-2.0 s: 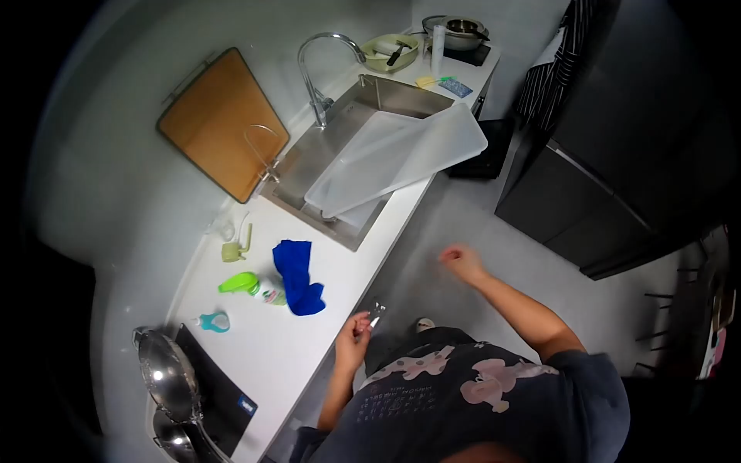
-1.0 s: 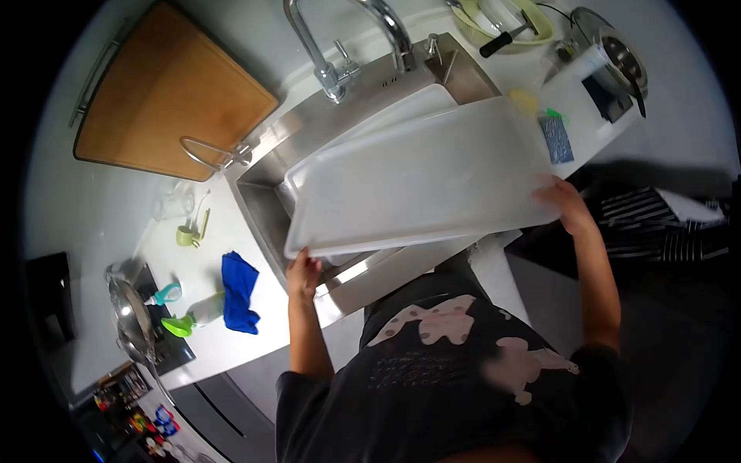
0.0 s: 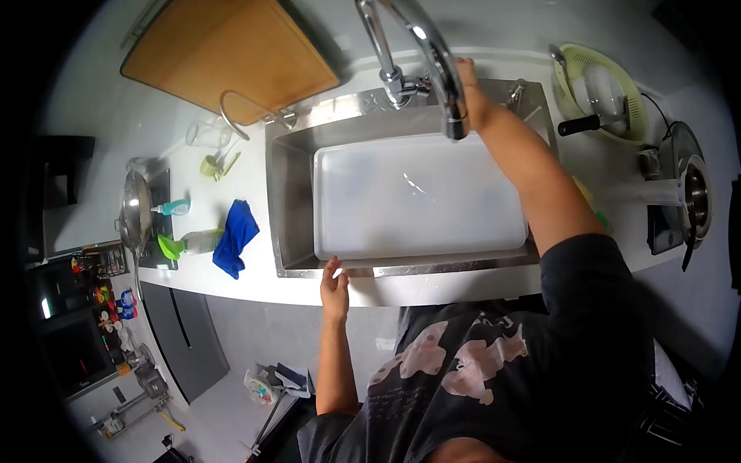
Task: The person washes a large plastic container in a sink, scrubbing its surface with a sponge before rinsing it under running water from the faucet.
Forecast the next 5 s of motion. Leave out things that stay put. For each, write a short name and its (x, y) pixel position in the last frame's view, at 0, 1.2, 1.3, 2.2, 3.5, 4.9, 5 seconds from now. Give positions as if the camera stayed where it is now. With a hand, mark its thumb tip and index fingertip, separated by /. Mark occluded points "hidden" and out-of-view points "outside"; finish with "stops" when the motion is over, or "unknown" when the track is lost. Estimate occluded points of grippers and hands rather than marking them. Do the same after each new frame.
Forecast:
translucent white plastic tray: (417, 197) (417, 197) (417, 197) (417, 197) (417, 197) (379, 197) (367, 201)
blue striped scouring sponge: (589, 244) (589, 244) (589, 244) (570, 239) (506, 164) (467, 196) (461, 197)
left hand: (344, 271)/(336, 258) (452, 155)/(455, 159) (453, 154)/(457, 158) (502, 156)/(490, 151) (440, 91)/(440, 73) (294, 216)/(293, 213) (282, 227)/(281, 219)
right hand: (436, 76)/(426, 63) (459, 148)/(439, 156) (467, 146)/(444, 156) (572, 251)/(587, 230) (522, 170)/(518, 156) (465, 213)/(468, 188) (457, 215)/(460, 189)

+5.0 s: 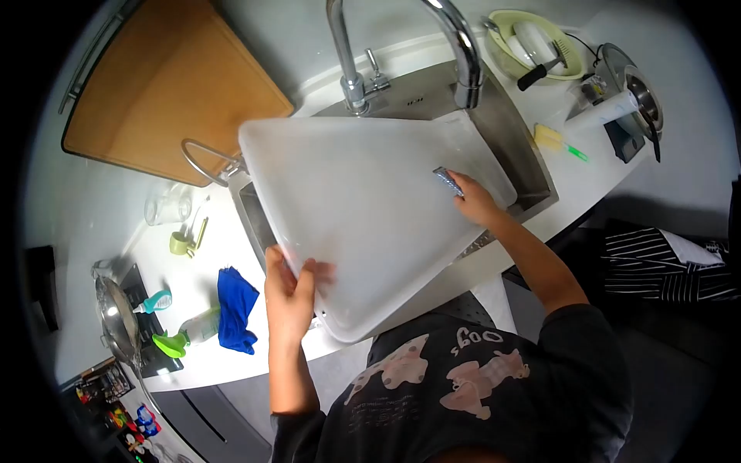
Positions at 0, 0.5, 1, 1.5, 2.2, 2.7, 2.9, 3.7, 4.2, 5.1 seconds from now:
translucent white plastic tray: (368, 214) (381, 205) (401, 200) (393, 205) (388, 199) (381, 204) (393, 203) (409, 204) (409, 201) (395, 202)
blue striped scouring sponge: (449, 181) (418, 164) (372, 206) (322, 226) (318, 238) (378, 255) (327, 274) (397, 194) (470, 137) (310, 177)
left hand: (310, 263)/(304, 256) (309, 255)/(294, 247) (318, 255)/(316, 253) (319, 260)/(312, 259) (310, 260)/(321, 250) (319, 257)/(312, 246) (316, 260)/(309, 252) (319, 277)/(311, 266) (329, 279)/(315, 268) (334, 283)/(314, 266)
right hand: (458, 195)/(451, 170) (416, 184)/(418, 163) (382, 221)/(374, 209) (336, 236)/(323, 225) (332, 249)/(322, 243) (393, 268)/(374, 260) (340, 289)/(321, 277) (403, 210)/(390, 196) (467, 150)/(466, 133) (321, 190)/(308, 174)

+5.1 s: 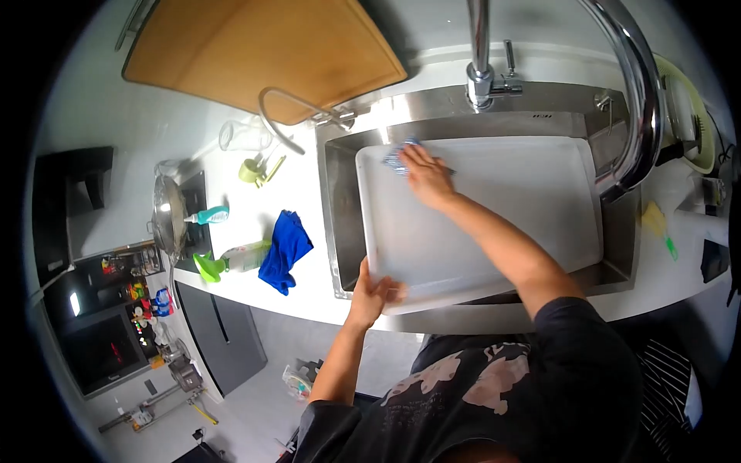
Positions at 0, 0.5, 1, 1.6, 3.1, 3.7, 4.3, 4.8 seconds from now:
translucent white plastic tray: (482, 220) (466, 226) (465, 236) (483, 298) (468, 214) (479, 197) (495, 204) (490, 199)
blue striped scouring sponge: (404, 157) (383, 222) (567, 268) (638, 268) (383, 176) (420, 225) (494, 162) (473, 205)
left hand: (387, 279)/(375, 253) (372, 280)/(369, 263) (350, 271)/(347, 255) (298, 287)/(333, 281) (339, 147)/(357, 166) (348, 148)/(357, 163) (347, 145)/(359, 159) (352, 141)/(361, 159)
right hand: (412, 174)/(404, 153) (395, 240)/(380, 221) (559, 288)/(566, 264) (643, 284)/(644, 263) (383, 201)/(375, 175) (429, 236)/(412, 226) (507, 175)/(510, 151) (480, 225)/(463, 211)

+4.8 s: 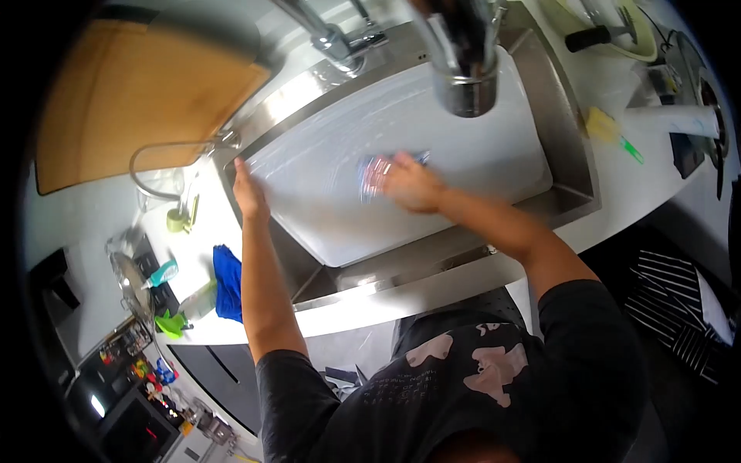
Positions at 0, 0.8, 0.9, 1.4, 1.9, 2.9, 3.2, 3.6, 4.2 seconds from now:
translucent white plastic tray: (399, 162) (381, 140) (386, 136) (380, 154) (275, 265) (356, 166) (359, 191) (410, 234) (427, 185)
translucent white plastic tray: (388, 227) (388, 227) (388, 227) (388, 227) (388, 227) (415, 181) (372, 219) (289, 435) outside
blue striped scouring sponge: (380, 176) (431, 192) (485, 168) (533, 151) (406, 143) (552, 281) (571, 271) (534, 257) (487, 213)
left hand: (236, 160)/(251, 173) (217, 152)/(239, 159) (215, 150)/(237, 149) (210, 175)/(232, 174) (191, 324)/(221, 308) (337, 235)/(341, 233) (278, 282)/(281, 257) (201, 434)/(200, 404) outside
right hand: (396, 194)/(370, 186) (444, 208)/(427, 212) (492, 186)/(474, 191) (539, 162)/(529, 154) (430, 189)/(369, 110) (546, 278)/(550, 251) (567, 272)/(572, 250) (533, 254)/(537, 249) (462, 219)/(459, 212)

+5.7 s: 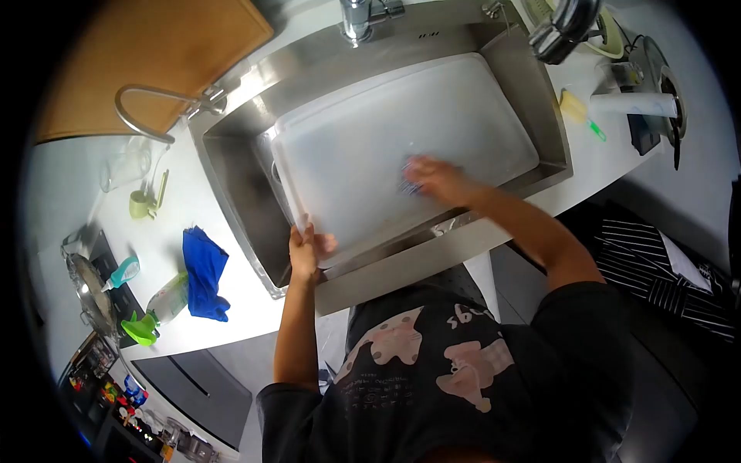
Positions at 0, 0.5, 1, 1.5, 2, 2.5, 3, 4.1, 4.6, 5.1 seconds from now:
blue striped scouring sponge: (415, 175) (452, 176) (449, 191) (344, 228) (308, 165) (316, 135) (302, 141) (304, 144) (448, 79) (441, 84)
right hand: (422, 190)/(407, 174) (467, 186)/(451, 182) (459, 204)/(445, 200) (360, 235)/(345, 236) (318, 174)/(301, 168) (313, 150)/(306, 138) (313, 146)/(303, 141) (296, 151)/(291, 148) (448, 84)/(446, 79) (434, 85)/(435, 81)

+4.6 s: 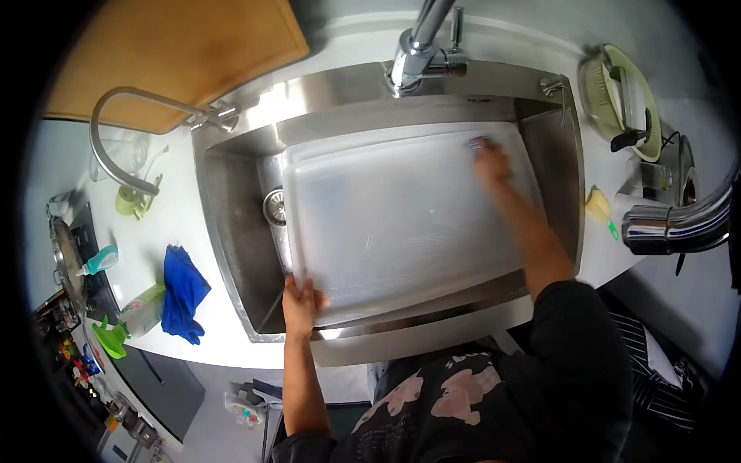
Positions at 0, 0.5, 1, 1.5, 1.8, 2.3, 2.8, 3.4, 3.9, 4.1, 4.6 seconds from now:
translucent white plastic tray: (411, 226) (417, 222) (419, 229) (419, 226) (419, 226) (406, 227) (406, 232) (413, 229) (394, 236) stops
blue striped scouring sponge: (482, 148) (472, 151) (436, 158) (446, 157) (445, 155) (343, 157) (436, 171) (415, 226) (434, 269) (361, 314) (393, 304)
left hand: (309, 280)/(307, 274) (308, 280)/(306, 273) (310, 281)/(309, 275) (307, 282)/(304, 276) (306, 281)/(302, 276) (305, 279)/(305, 276) (303, 274)/(306, 279) (295, 281)/(293, 280) (271, 292)/(278, 301) (274, 292)/(277, 300) (276, 292)/(277, 292)
right hand: (480, 153)/(479, 147) (465, 150)/(467, 145) (432, 161)/(428, 155) (442, 154)/(441, 150) (439, 154)/(439, 148) (340, 169)/(331, 155) (421, 182)/(421, 163) (417, 246)/(406, 224) (445, 279)/(424, 276) (380, 315)/(354, 317) (414, 312)/(396, 306)

